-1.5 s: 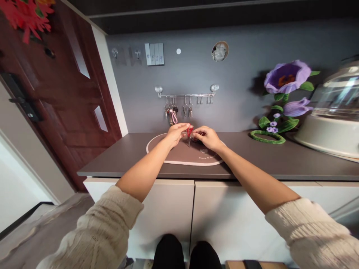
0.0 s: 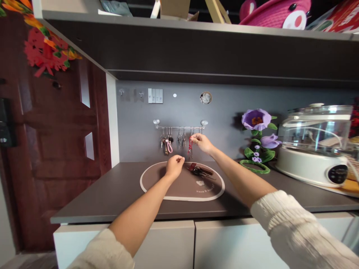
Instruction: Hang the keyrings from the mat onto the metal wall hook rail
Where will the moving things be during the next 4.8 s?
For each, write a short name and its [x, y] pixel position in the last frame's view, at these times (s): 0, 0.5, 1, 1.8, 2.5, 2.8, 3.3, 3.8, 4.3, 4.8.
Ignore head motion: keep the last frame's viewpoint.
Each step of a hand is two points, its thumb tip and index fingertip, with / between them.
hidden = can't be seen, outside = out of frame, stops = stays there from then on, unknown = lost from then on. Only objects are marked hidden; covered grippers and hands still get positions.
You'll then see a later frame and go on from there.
left hand: [184, 158]/[185, 160] [183, 159]/[184, 162] [183, 160]/[184, 163] [184, 160]/[184, 163] [183, 159]/[185, 159] [185, 163]/[186, 164] [186, 161]/[187, 162] [188, 160]/[188, 160] [195, 159]/[193, 157] [195, 157]/[193, 154]
right hand: [191, 138]/[191, 139] [194, 132]/[192, 133] [194, 131]/[192, 133] [194, 131]/[192, 133] [196, 166]/[194, 166] [196, 167]/[190, 168] [197, 168]/[193, 170] [195, 164]/[194, 165] [196, 156]/[195, 156] [199, 152]/[197, 151]

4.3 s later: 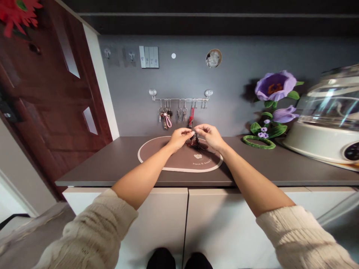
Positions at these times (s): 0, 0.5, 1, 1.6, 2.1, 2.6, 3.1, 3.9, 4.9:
keyring with black fob and brown strap: [196, 140] [201, 138] [199, 138] [196, 138] [194, 136] [195, 132] [200, 117] [197, 119] [196, 119]
left hand: [194, 133]/[193, 132] [195, 131]/[194, 127] [194, 134]/[196, 126] [194, 130]/[194, 130] [192, 127]/[192, 126] [190, 125]/[191, 123] [187, 129]/[188, 133] [185, 130]/[186, 133] [187, 133]/[189, 134]
right hand: [196, 130]/[195, 130] [200, 125]/[197, 125] [201, 125]/[198, 125] [198, 127]/[196, 126] [196, 128]/[195, 129] [199, 121]/[198, 123] [202, 109]/[203, 109] [199, 111]/[200, 110] [201, 123]/[201, 123]

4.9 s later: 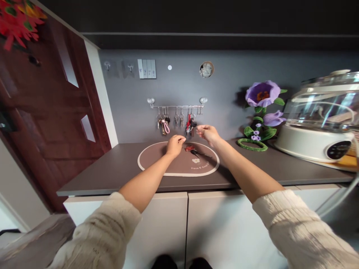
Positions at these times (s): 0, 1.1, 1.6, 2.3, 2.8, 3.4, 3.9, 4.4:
keyring with black-headed key: [194, 152] [194, 152] [192, 149] [191, 147] [189, 145] [190, 143] [192, 141] [199, 125]
left hand: [184, 139]/[186, 140] [187, 144]/[188, 146] [190, 145]/[190, 145] [188, 140]/[189, 142] [186, 137]/[188, 139] [188, 135]/[189, 136] [191, 136]/[191, 137] [184, 137]/[187, 139]
right hand: [197, 129]/[198, 128] [199, 150]/[196, 151] [195, 144]/[195, 147] [196, 139]/[196, 139] [194, 141]/[195, 141] [194, 138]/[193, 137] [197, 135]/[196, 135] [201, 118]/[203, 120]

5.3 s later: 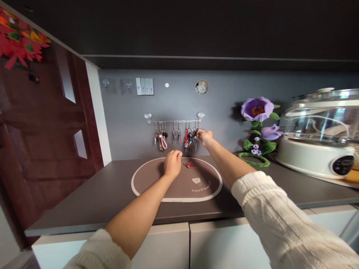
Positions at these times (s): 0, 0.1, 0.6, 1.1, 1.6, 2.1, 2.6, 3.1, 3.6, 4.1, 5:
small keyring with red tag: [189, 164] [189, 164] [189, 164] [189, 164] [186, 163] [183, 161] [182, 160] [184, 157] [196, 147] [204, 132] [202, 135]
right hand: [198, 131]/[197, 130] [198, 132]/[197, 131] [198, 135]/[199, 135] [188, 158]/[190, 158] [186, 163]/[187, 165] [185, 159]/[184, 160] [185, 154]/[184, 155] [185, 152]/[185, 153] [196, 141]/[197, 144] [203, 130]/[203, 131] [202, 132]/[201, 133]

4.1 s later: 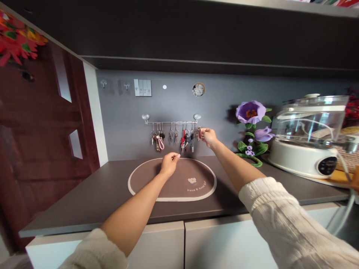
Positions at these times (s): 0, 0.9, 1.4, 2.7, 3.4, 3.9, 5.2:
keyring with red strap: [183, 140] [183, 140] [183, 140] [183, 140] [183, 140] [181, 139] [184, 163]
keyring with black fob and brown strap: [187, 140] [187, 140] [187, 140] [187, 140] [187, 140] [186, 136] [186, 164]
keyring with black-headed key: [192, 139] [192, 139] [192, 139] [192, 139] [192, 139] [190, 136] [186, 170]
key bunch with pink loop: [158, 140] [158, 140] [158, 140] [158, 140] [158, 140] [160, 136] [157, 168]
left hand: [179, 155]/[180, 157] [179, 155]/[180, 158] [179, 155]/[180, 155] [162, 186]/[144, 157] [164, 142]/[147, 135] [167, 135]/[157, 133] [168, 170]/[164, 166]
right hand: [199, 132]/[199, 132] [198, 134]/[198, 134] [201, 135]/[201, 137] [190, 183]/[198, 153] [189, 140]/[203, 135] [180, 136]/[192, 134] [183, 169]/[185, 162]

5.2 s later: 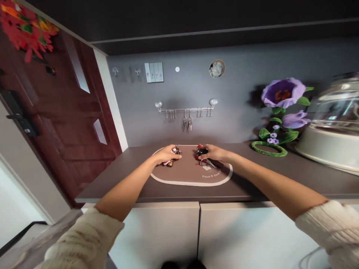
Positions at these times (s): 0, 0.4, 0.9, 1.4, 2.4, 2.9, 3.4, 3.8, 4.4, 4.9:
keyring with red strap: [200, 152] [199, 161] [199, 161] [199, 161] [199, 161] [199, 161] hidden hidden hidden hidden
keyring with black fob and brown strap: [203, 153] [208, 164] stops
keyring with black-headed key: [202, 158] [204, 165] [204, 165] [204, 165] [204, 165] [204, 165] hidden hidden hidden hidden
small bunch of silver keys: [187, 124] [188, 123] [190, 116] [189, 150] [191, 160] [191, 160] hidden hidden hidden hidden
left hand: [183, 157]/[179, 153] [181, 152]/[178, 148] [182, 166]/[184, 153] [179, 151]/[176, 147] [155, 144]/[158, 165] [167, 137]/[164, 145] [173, 147]/[174, 148] [174, 154]/[174, 156] [172, 150]/[172, 154] [170, 143]/[172, 145]
right hand: [199, 156]/[200, 150] [184, 127]/[195, 123] [192, 112]/[191, 112] [189, 149]/[189, 145] [218, 142]/[221, 162] [197, 136]/[197, 146] [184, 143]/[183, 141] [183, 146]/[181, 145] [182, 147]/[179, 146] [177, 147]/[176, 147]

